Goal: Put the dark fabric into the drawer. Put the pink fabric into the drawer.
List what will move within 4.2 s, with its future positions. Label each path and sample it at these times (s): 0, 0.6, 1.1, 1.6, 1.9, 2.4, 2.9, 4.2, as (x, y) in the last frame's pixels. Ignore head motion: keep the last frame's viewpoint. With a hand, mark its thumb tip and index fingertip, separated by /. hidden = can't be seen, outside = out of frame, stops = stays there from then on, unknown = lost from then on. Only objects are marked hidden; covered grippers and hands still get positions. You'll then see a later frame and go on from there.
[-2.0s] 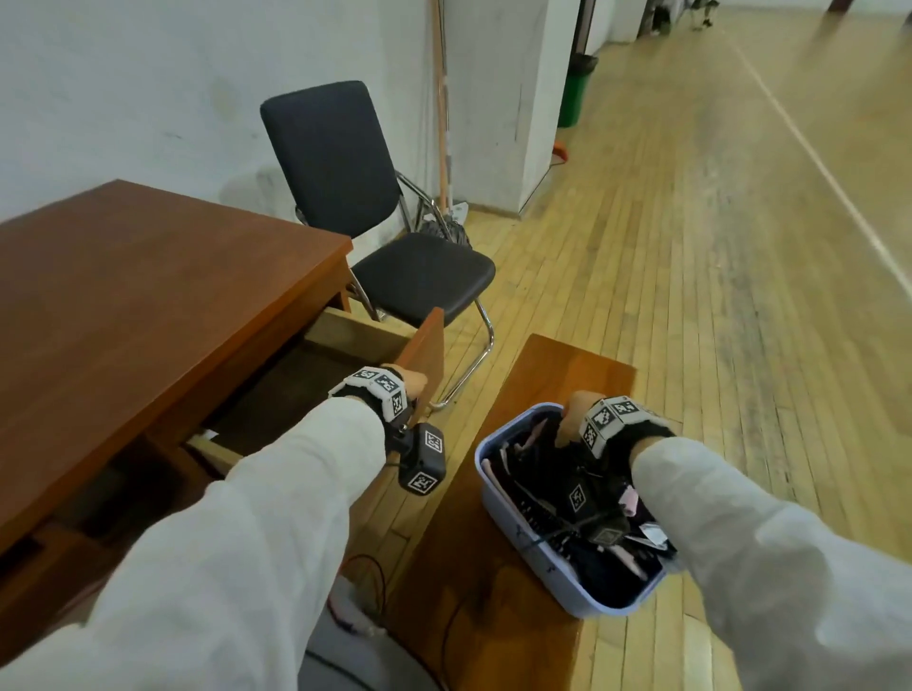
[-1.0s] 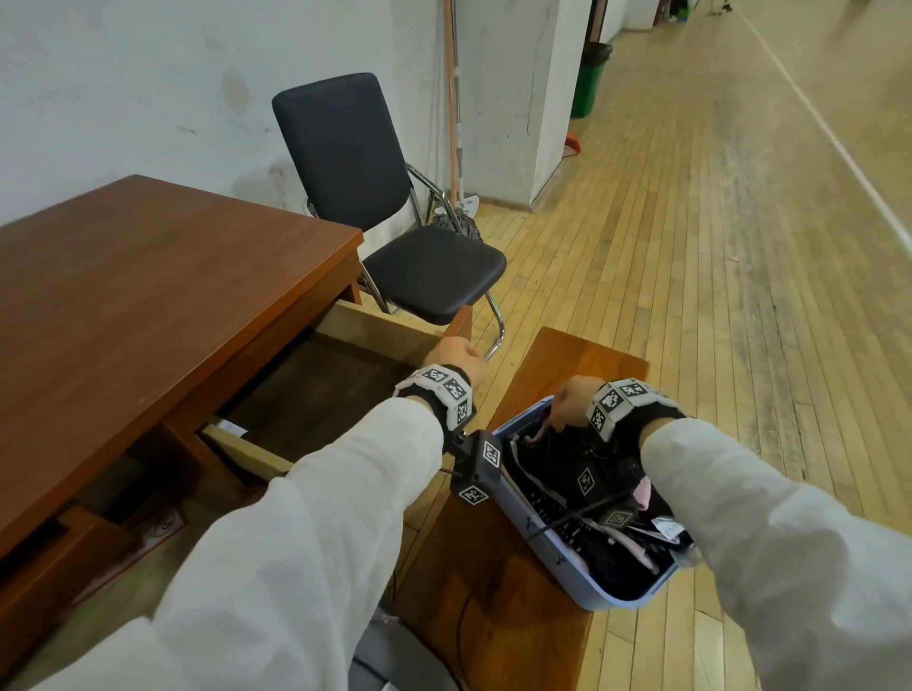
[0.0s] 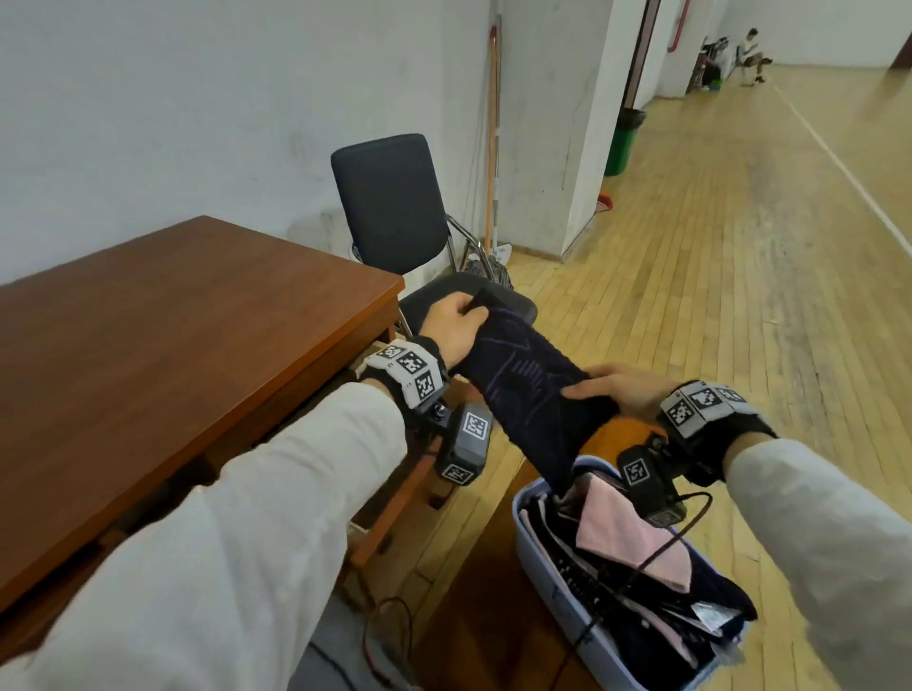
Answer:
dark navy fabric sleeve: (530, 388) (354, 439) (343, 459) (337, 465) (343, 475) stops
pink fabric sleeve: (627, 531) (627, 531) (627, 531) (627, 531) (627, 531) (627, 531) (626, 527) (561, 415)
left hand: (485, 308)/(490, 311) (328, 406)/(336, 387) (310, 439)/(320, 435) (307, 444)/(319, 437) (364, 408)/(369, 406) (546, 470)/(551, 474) (605, 531)/(587, 517) (510, 344)/(515, 354)
right hand: (558, 391)/(560, 396) (396, 422)/(395, 419) (381, 453)/(382, 459) (362, 467)/(383, 470) (397, 407)/(401, 418) (604, 490)/(624, 485) (613, 495)/(618, 499) (591, 454)/(593, 451)

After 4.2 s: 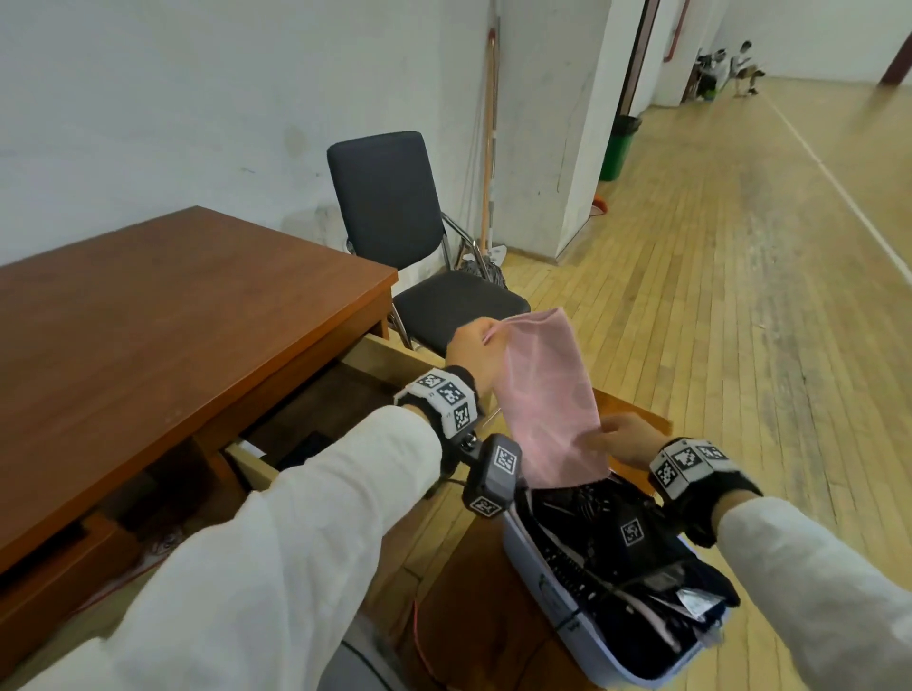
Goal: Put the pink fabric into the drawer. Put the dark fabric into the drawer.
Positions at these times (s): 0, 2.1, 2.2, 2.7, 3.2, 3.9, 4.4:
pink fabric sleeve: (549, 399) (317, 449) (318, 449) (325, 461) stops
dark navy fabric sleeve: (620, 524) (620, 524) (620, 524) (620, 524) (620, 524) (639, 509) (602, 436)
left hand: (500, 332)/(505, 342) (271, 447)/(273, 453) (270, 453)/(271, 457) (335, 413)/(339, 416) (504, 414)/(504, 415) (545, 461)/(550, 458) (548, 445)/(544, 428)
right hand: (579, 444)/(581, 442) (350, 469)/(371, 473) (349, 465)/(375, 468) (372, 413)/(389, 421) (549, 455)/(562, 462) (646, 463)/(651, 476) (580, 389)/(597, 400)

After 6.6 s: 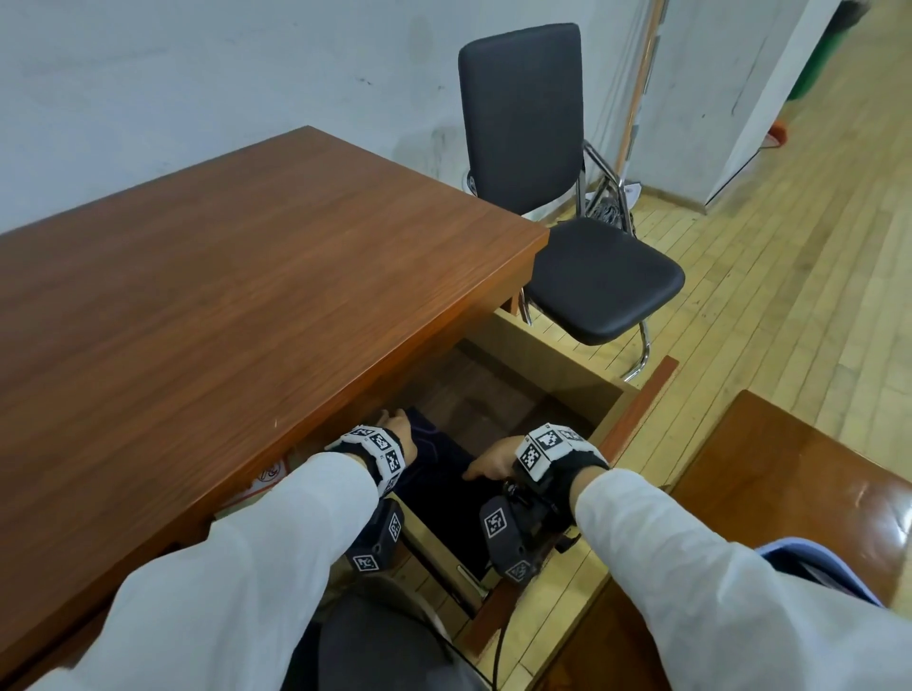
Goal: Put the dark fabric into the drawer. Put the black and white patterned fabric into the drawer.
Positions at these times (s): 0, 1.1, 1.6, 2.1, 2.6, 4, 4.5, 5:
wooden desk drawer: (506, 435) (486, 448) (510, 462) (515, 469) stops
dark navy fabric sleeve: (449, 492) (443, 534) (443, 534) (443, 534) (443, 534) hidden hidden hidden
black sleeve with white hexagon pattern: outside outside outside outside outside (471, 498) (460, 495) (458, 502)
left hand: (400, 446)/(389, 411) (626, 483)/(604, 494) (652, 500)/(636, 505) (906, 648)/(911, 612) (828, 558)/(819, 440) (432, 417)/(440, 393) (405, 449)/(399, 419) (401, 453)/(397, 442)
right hand: (467, 472)/(483, 470) (851, 672)/(883, 657) (887, 674)/outside outside outside (532, 457)/(538, 458) (513, 495)/(523, 496) (513, 498)/(521, 503)

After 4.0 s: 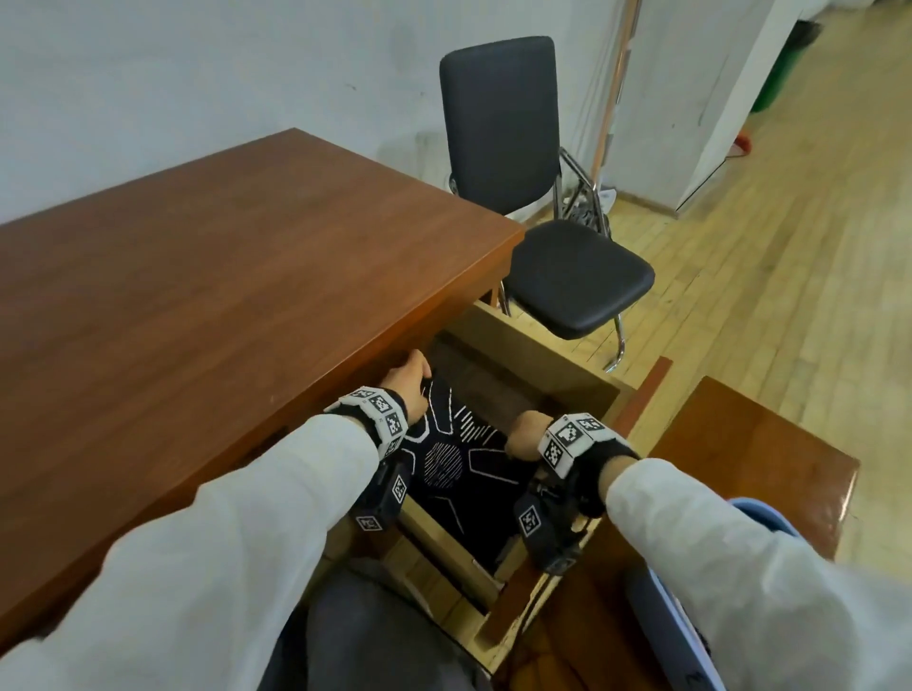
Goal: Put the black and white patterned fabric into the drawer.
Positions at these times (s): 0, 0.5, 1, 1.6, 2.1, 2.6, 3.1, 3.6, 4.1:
black sleeve with white hexagon pattern: (453, 463) (444, 468) (442, 473) (507, 580) stops
black sleeve with white line pattern: (751, 599) (751, 599) (751, 599) (751, 599) (751, 599) (750, 622) (774, 564) (812, 539) (760, 474)
left hand: (417, 398)/(425, 377) (391, 432)/(385, 406) (387, 436)/(384, 427) (504, 391)/(506, 386) (727, 541)/(726, 532) (743, 589)/(742, 572) (749, 580)/(752, 549) (778, 613)/(780, 563) (736, 499)/(702, 440)
right hand: (510, 436)/(517, 437) (494, 473)/(503, 476) (494, 476)/(501, 481) (564, 422)/(565, 427) (795, 586)/(835, 600) (773, 639)/(808, 629) (851, 578)/outside (869, 548)/(902, 574) (875, 443)/(877, 480)

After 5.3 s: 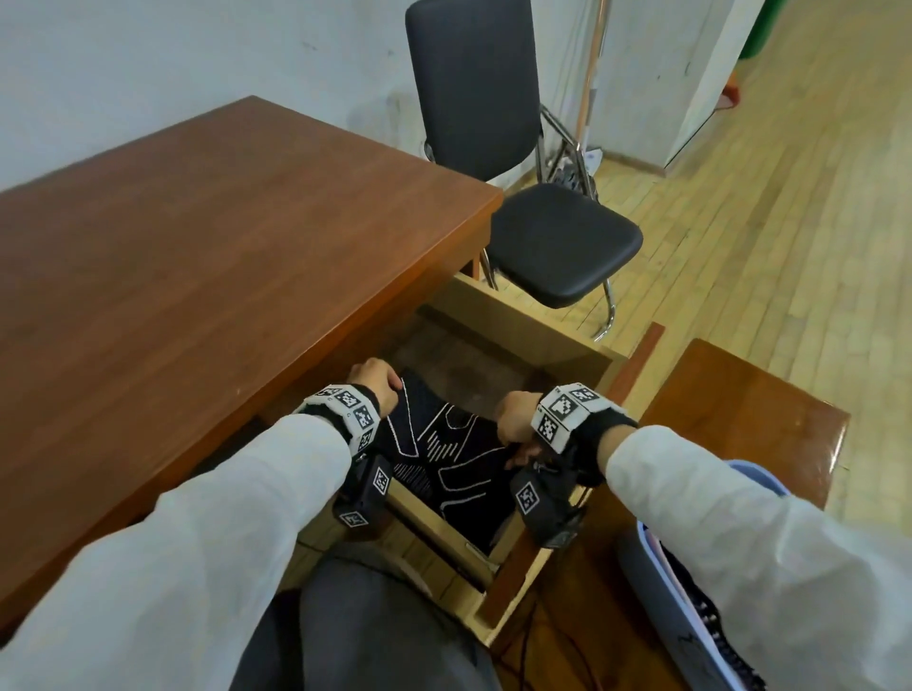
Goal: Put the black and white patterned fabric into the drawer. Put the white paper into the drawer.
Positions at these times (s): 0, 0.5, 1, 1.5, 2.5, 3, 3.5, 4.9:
black sleeve with white line pattern: (445, 453) (443, 461) (451, 462) (445, 466) (430, 476) (430, 476) hidden hidden
white patterned fabric sleeve: outside outside outside outside (902, 662) outside (850, 516) (451, 448)
left hand: (382, 392)/(399, 389) (383, 411)/(371, 400) (396, 419)/(381, 425) (529, 392)/(522, 386) (676, 472)/(674, 483) (715, 532)/(691, 439) (640, 372)/(627, 379) (385, 401)/(394, 391)

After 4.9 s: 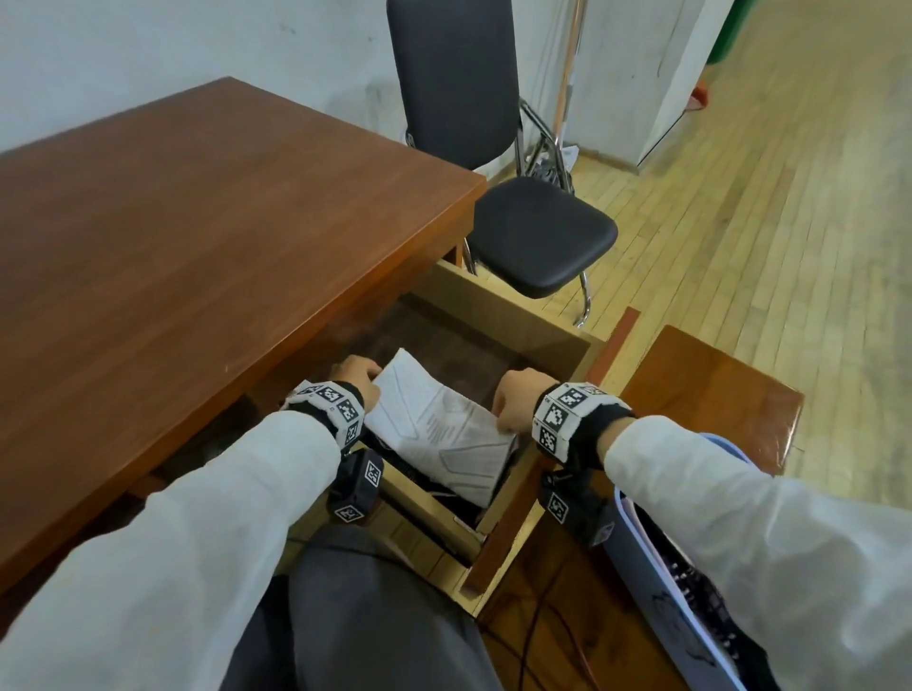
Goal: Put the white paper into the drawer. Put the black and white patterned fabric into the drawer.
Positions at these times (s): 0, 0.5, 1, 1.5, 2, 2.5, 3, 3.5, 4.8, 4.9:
white patterned fabric sleeve: (439, 425) (432, 442) (435, 441) (459, 498) stops
black sleeve with pinkish-white lattice pattern: (807, 635) (807, 635) (807, 635) (807, 635) (807, 635) (811, 608) (855, 618) (889, 553) (497, 424) (474, 422)
left hand: (371, 385)/(380, 375) (354, 409)/(351, 407) (362, 424)/(360, 423) (396, 385)/(385, 363) (656, 425)/(659, 428) (740, 540)/(712, 507) (776, 499)/(753, 428) (714, 471)/(699, 400) (403, 343)/(409, 331) (389, 349)/(399, 335)
right hand: (503, 421)/(503, 421) (497, 444)/(497, 436) (507, 456)/(505, 449) (493, 394)/(479, 396) (696, 469)/(708, 476) (774, 542)/(759, 536) (739, 460)/(779, 506) (842, 414)/(860, 456) (570, 386)/(564, 394) (539, 392)/(526, 385)

